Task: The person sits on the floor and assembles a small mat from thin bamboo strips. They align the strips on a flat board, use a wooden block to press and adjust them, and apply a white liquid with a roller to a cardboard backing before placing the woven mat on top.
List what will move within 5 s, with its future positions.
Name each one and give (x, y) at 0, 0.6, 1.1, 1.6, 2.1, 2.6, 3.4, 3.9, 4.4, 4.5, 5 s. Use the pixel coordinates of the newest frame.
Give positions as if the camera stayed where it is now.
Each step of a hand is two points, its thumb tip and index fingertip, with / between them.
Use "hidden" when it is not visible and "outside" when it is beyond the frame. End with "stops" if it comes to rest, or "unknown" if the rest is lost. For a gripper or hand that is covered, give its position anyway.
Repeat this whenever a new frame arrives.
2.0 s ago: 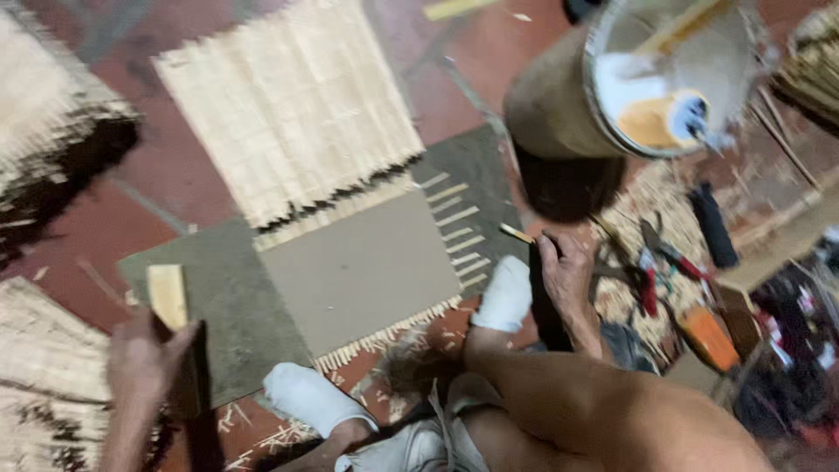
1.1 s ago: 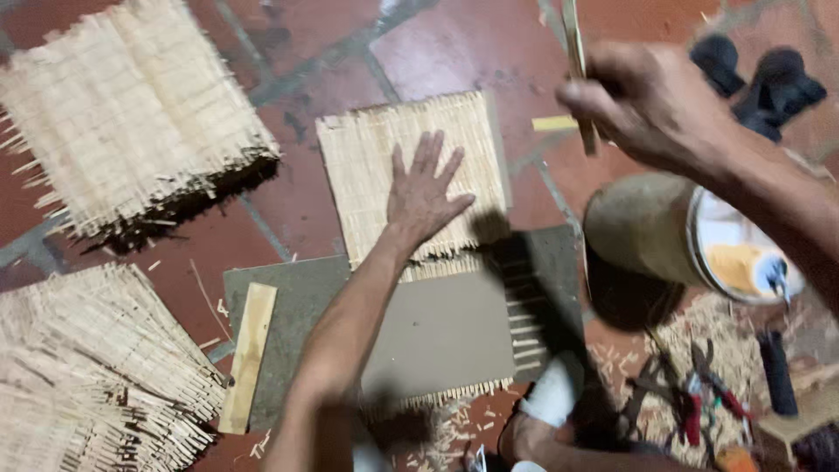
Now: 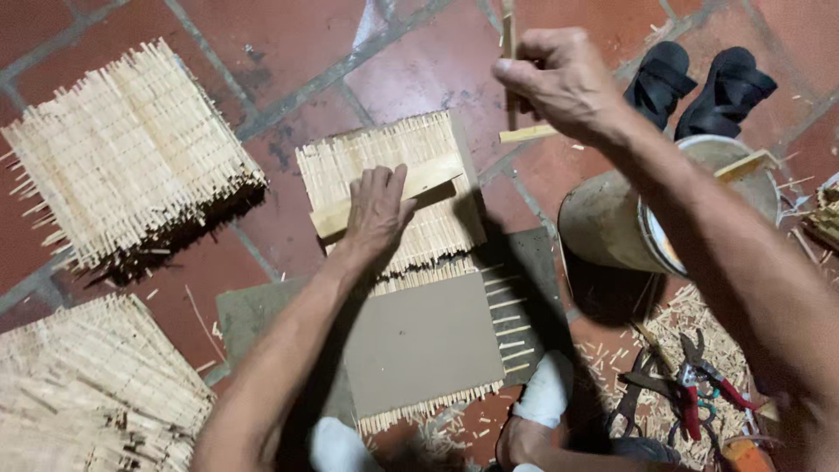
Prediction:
thin bamboo stick: (510, 63) (445, 81) (438, 90) (444, 73) (428, 95) (400, 78) (358, 102) (328, 106) (312, 109) (310, 107) (306, 120)
left hand: (415, 207)/(404, 170) (440, 214)/(434, 180) (438, 215)/(434, 179) (439, 212)/(435, 179) (440, 211)/(435, 178) (443, 205)/(436, 173) (431, 205)/(426, 207) (437, 215)/(425, 226) (417, 189)/(432, 186) (403, 185)/(421, 175) (399, 181)/(414, 171)
right hand: (504, 64)/(504, 77) (438, 78)/(443, 95) (431, 89)/(438, 103) (440, 75)/(444, 96) (425, 94)/(432, 108) (396, 81)/(403, 98) (353, 101)/(363, 118) (322, 111)/(326, 123) (308, 107)/(314, 127) (309, 111)/(312, 129) (300, 122)/(306, 138)

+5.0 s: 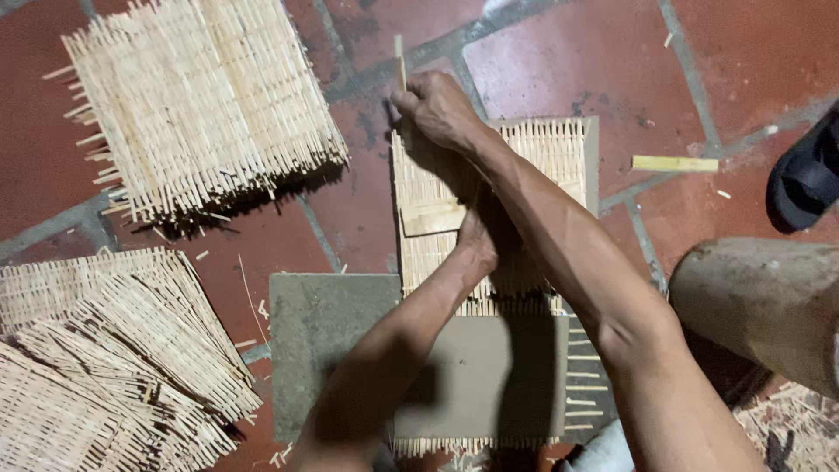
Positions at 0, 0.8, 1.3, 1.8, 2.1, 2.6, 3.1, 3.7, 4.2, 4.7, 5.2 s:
thin bamboo stick: (402, 90) (519, 83) (519, 84) (515, 72) (498, 81) (484, 79) (463, 81) (448, 79) (451, 80) (484, 81) (543, 338)
left hand: (486, 180)/(508, 174) (539, 225)/(541, 187) (540, 225)/(539, 191) (539, 217)/(534, 191) (522, 214)/(513, 217) (519, 215)/(511, 218) (515, 224)/(501, 232) (511, 190)/(523, 180) (504, 180)/(530, 173) (530, 217)/(534, 196) (541, 223)/(548, 185)
right hand: (396, 92)/(397, 111) (512, 82)/(512, 103) (511, 83)/(512, 105) (508, 71)/(506, 90) (489, 79)/(490, 101) (477, 78)/(481, 98) (458, 84)/(459, 106) (438, 77)/(437, 98) (442, 80)/(440, 101) (485, 79)/(479, 98) (548, 333)/(547, 316)

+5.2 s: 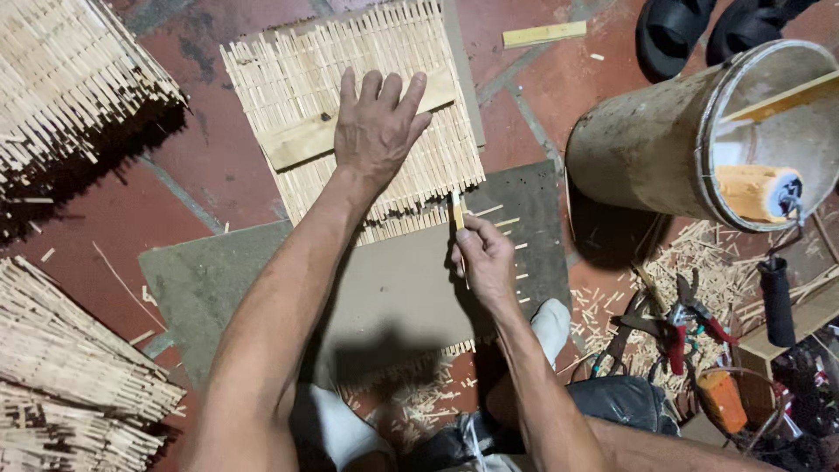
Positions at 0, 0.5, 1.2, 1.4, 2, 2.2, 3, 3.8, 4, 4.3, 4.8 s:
flat wooden block: (358, 119) (356, 122) (351, 82) (350, 82) (353, 82) (352, 82) (356, 77) (362, 69) stops
thin bamboo stick: (460, 239) (460, 228) (461, 201) (465, 196) (470, 197) (468, 192) (443, 194) (423, 194) (424, 195) (424, 191) (399, 195)
woven bamboo mat: (355, 115) (355, 115) (355, 71) (354, 73) (354, 68) stops
left hand: (427, 121)/(420, 75) (422, 124)/(415, 78) (419, 85)/(412, 37) (418, 87)/(412, 38) (437, 124)/(412, 35) (436, 125)/(412, 37) (438, 114)/(415, 32) (411, 100)/(413, 38) (412, 101)/(415, 37) (413, 99)/(417, 37) (415, 98)/(422, 36)
right hand: (463, 231)/(460, 217) (459, 226)/(462, 207) (461, 205)/(462, 182) (466, 200)/(465, 181) (469, 191)/(469, 174) (468, 189)/(467, 174) (443, 191)/(443, 175) (424, 198)/(424, 181) (425, 198)/(425, 179) (425, 192)/(424, 175) (400, 201)/(399, 184)

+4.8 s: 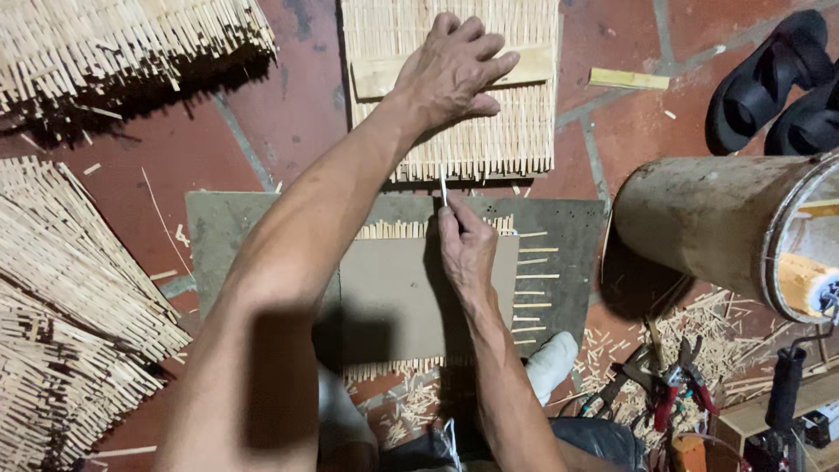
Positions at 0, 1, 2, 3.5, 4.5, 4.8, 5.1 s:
flat wooden block: (451, 73) (453, 72) (461, 72) (449, 79) (434, 79) (434, 101) (433, 107)
thin bamboo stick: (446, 205) (402, 205) (398, 207) (437, 212) (519, 201) (574, 156) outside
left hand: (488, 116)/(514, 59) (439, 110)/(456, 44) (442, 111)/(464, 45) (437, 125)/(456, 57) (458, 104)/(463, 63) (465, 125)/(467, 82) (500, 128)/(499, 77)
right hand: (446, 211)/(448, 194) (402, 216)/(402, 191) (398, 214)/(401, 192) (437, 219)/(441, 197) (521, 202)/(527, 181) (571, 148)/(572, 134) outside

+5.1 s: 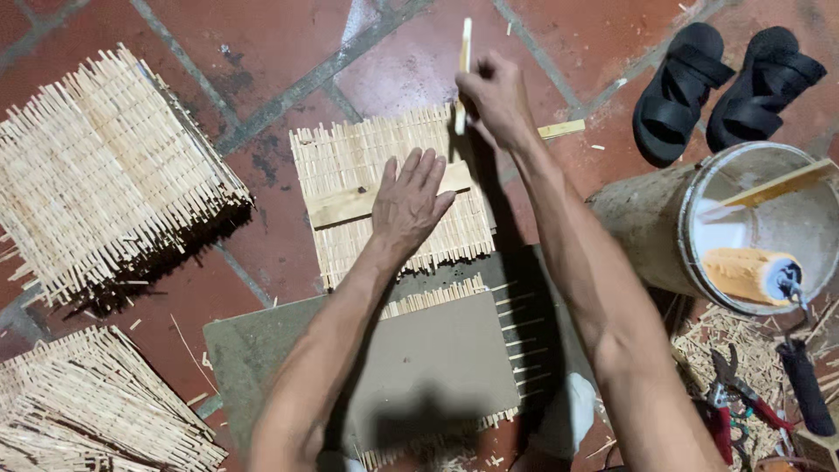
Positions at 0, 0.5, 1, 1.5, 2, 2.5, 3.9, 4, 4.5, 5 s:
flat wooden block: (391, 195) (391, 201) (390, 198) (391, 197) (389, 197) (390, 197) (395, 193) (396, 192) (398, 189) (406, 188)
thin bamboo stick: (463, 76) (441, 62) (437, 66) (432, 70) (421, 71) (422, 73) (408, 68) (396, 70) (391, 74) (357, 81)
left hand: (452, 195)/(438, 157) (456, 199)/(440, 163) (455, 199)/(440, 163) (458, 197)/(442, 161) (461, 194)/(444, 159) (460, 194)/(446, 158) (444, 193)/(436, 181) (438, 194)/(432, 188) (439, 191)/(434, 186) (434, 201)/(427, 202)
right hand: (462, 78)/(466, 80) (437, 72)/(442, 65) (433, 70)/(440, 60) (432, 67)/(438, 56) (417, 68)/(428, 61) (420, 71)/(426, 61) (401, 63)/(411, 58) (391, 65)/(401, 55) (388, 67)/(397, 57) (354, 79)/(363, 73)

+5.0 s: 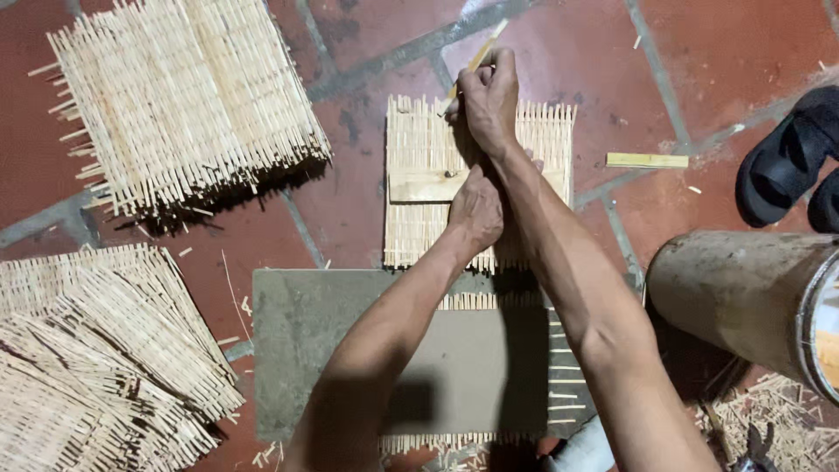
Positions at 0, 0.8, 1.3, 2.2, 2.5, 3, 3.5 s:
flat wooden block: (473, 186) (478, 185) (471, 191) (446, 176) (258, 263) hidden hidden
thin bamboo stick: (472, 67) (443, 61) (513, 57) (610, 213) stops
woven bamboo mat: (477, 185) (477, 185) (477, 185) (477, 185) (477, 185) (477, 178) (430, 225)
left hand: (500, 206)/(490, 206) (530, 204)/(536, 160) (517, 195)/(521, 175) (493, 172)/(491, 173) (293, 231)/(305, 217) (318, 237)/(305, 210) (337, 244)/(341, 223)
right hand: (465, 63)/(476, 59) (434, 58)/(443, 50) (507, 55)/(521, 48) (581, 230)/(578, 221) (558, 228)/(564, 224) (550, 221)/(550, 210) (515, 269)/(512, 251)

